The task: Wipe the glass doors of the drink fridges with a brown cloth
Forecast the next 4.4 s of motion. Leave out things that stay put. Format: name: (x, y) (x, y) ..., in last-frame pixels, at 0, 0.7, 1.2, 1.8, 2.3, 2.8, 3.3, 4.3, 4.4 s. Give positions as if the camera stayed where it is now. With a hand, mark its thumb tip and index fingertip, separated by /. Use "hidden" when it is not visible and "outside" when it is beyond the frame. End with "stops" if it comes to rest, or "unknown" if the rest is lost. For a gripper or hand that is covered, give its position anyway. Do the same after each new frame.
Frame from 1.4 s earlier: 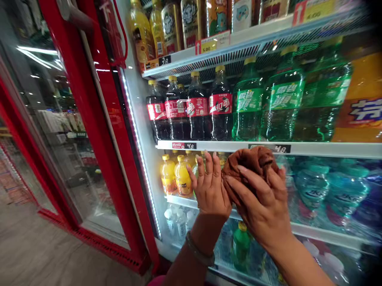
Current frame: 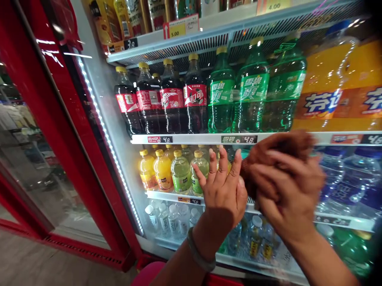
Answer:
brown cloth: (278, 159) (332, 164) (373, 168) outside outside outside outside outside outside
left hand: (235, 180)/(238, 153) (260, 187)/(264, 160) (294, 193)/(314, 162) (356, 174)/outside (351, 176)/outside outside outside outside outside
right hand: (260, 180)/(259, 170) (309, 181)/(313, 176) (356, 180)/(356, 176) outside outside outside outside outside outside

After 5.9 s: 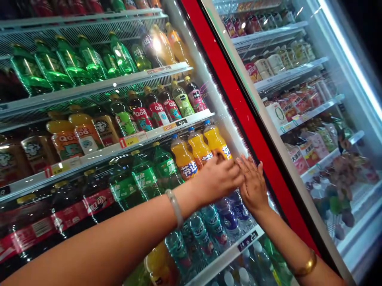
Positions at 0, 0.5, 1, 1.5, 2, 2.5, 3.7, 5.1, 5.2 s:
brown cloth: (220, 159) (206, 133) (208, 130) (206, 136) (200, 142) (205, 155) (206, 145) (199, 152) (195, 144)
left hand: (238, 179)/(237, 178) (226, 149)/(227, 145) (223, 141)/(223, 141) (222, 148)/(224, 144) (210, 156)/(210, 150) (219, 169)/(218, 166) (211, 154)/(211, 137) (207, 159)/(208, 152) (201, 154)/(201, 147)
right hand: (241, 177)/(238, 159) (228, 149)/(224, 131) (228, 150)/(226, 133) (230, 151)/(225, 134) (212, 148)/(204, 132) (213, 149)/(205, 134) (213, 150)/(207, 133) (215, 151)/(206, 136) (215, 151)/(206, 136)

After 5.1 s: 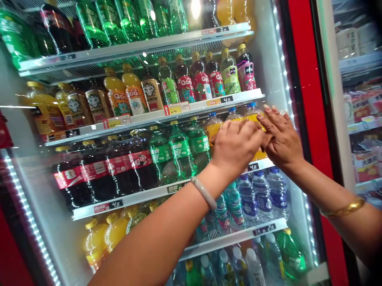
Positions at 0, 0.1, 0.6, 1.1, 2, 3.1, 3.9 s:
brown cloth: (248, 131) (246, 122) (224, 125) (196, 124) (188, 133) (180, 139) (190, 172)
left hand: (258, 139)/(258, 134) (252, 133)/(252, 126) (227, 136)/(230, 127) (200, 137)/(202, 125) (189, 141)/(191, 131) (186, 147)/(181, 143) (194, 179)/(201, 167)
right hand: (261, 134)/(259, 115) (261, 135)/(258, 115) (232, 136)/(226, 118) (217, 148)/(214, 125) (217, 147)/(214, 126) (194, 143)/(185, 121) (196, 143)/(186, 124)

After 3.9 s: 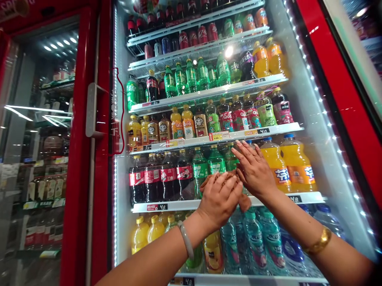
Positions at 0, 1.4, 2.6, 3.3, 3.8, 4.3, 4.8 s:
brown cloth: (233, 189) (213, 158) (203, 164) (207, 195) (208, 187) (205, 175) (198, 174)
left hand: (236, 196)/(243, 186) (226, 167)/(228, 157) (206, 174)/(208, 166) (209, 196)/(211, 194) (206, 193)/(212, 191) (205, 185)/(209, 184) (197, 184)/(201, 181)
right hand: (237, 165)/(231, 149) (232, 163)/(228, 149) (212, 158)/(209, 139) (213, 159)/(209, 142) stops

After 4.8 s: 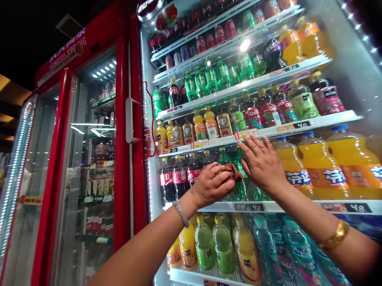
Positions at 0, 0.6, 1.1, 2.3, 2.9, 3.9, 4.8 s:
brown cloth: (228, 173) (223, 164) (209, 153) (176, 169) (166, 171) (154, 172) (173, 149)
left hand: (228, 184)/(231, 181) (224, 175)/(228, 172) (196, 161)/(199, 144) (161, 169)/(164, 155) (153, 176)/(151, 161) (150, 188)/(144, 176) (162, 144)/(162, 132)
right hand: (242, 158)/(238, 142) (242, 159)/(238, 142) (201, 173)/(200, 151) (177, 178)/(173, 173) (165, 181)/(163, 178) (151, 186)/(151, 182) (169, 154)/(167, 149)

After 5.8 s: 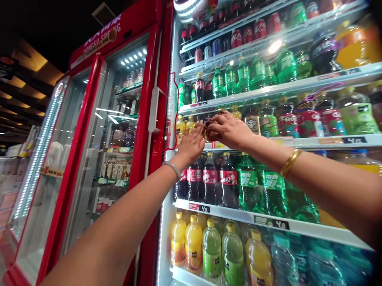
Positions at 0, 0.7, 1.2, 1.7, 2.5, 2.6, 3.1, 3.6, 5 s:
brown cloth: (212, 128) (306, 109) (285, 120) (285, 122) (309, 98) (329, 100) (300, 110) (317, 113) outside
left hand: (205, 139)/(208, 124) (253, 116)/(254, 99) (254, 119)/(259, 102) (255, 119)/(258, 103) (254, 119)/(257, 102) (254, 119)/(257, 102) (255, 119)/(258, 103) (262, 119)/(259, 101) (306, 126)/(300, 104)
right hand: (214, 134)/(212, 129) (288, 119)/(290, 107) (275, 129)/(274, 118) (277, 131)/(276, 121) (301, 109)/(300, 99) (314, 110)/(316, 99) (287, 118)/(288, 109) (308, 118)/(306, 109) outside

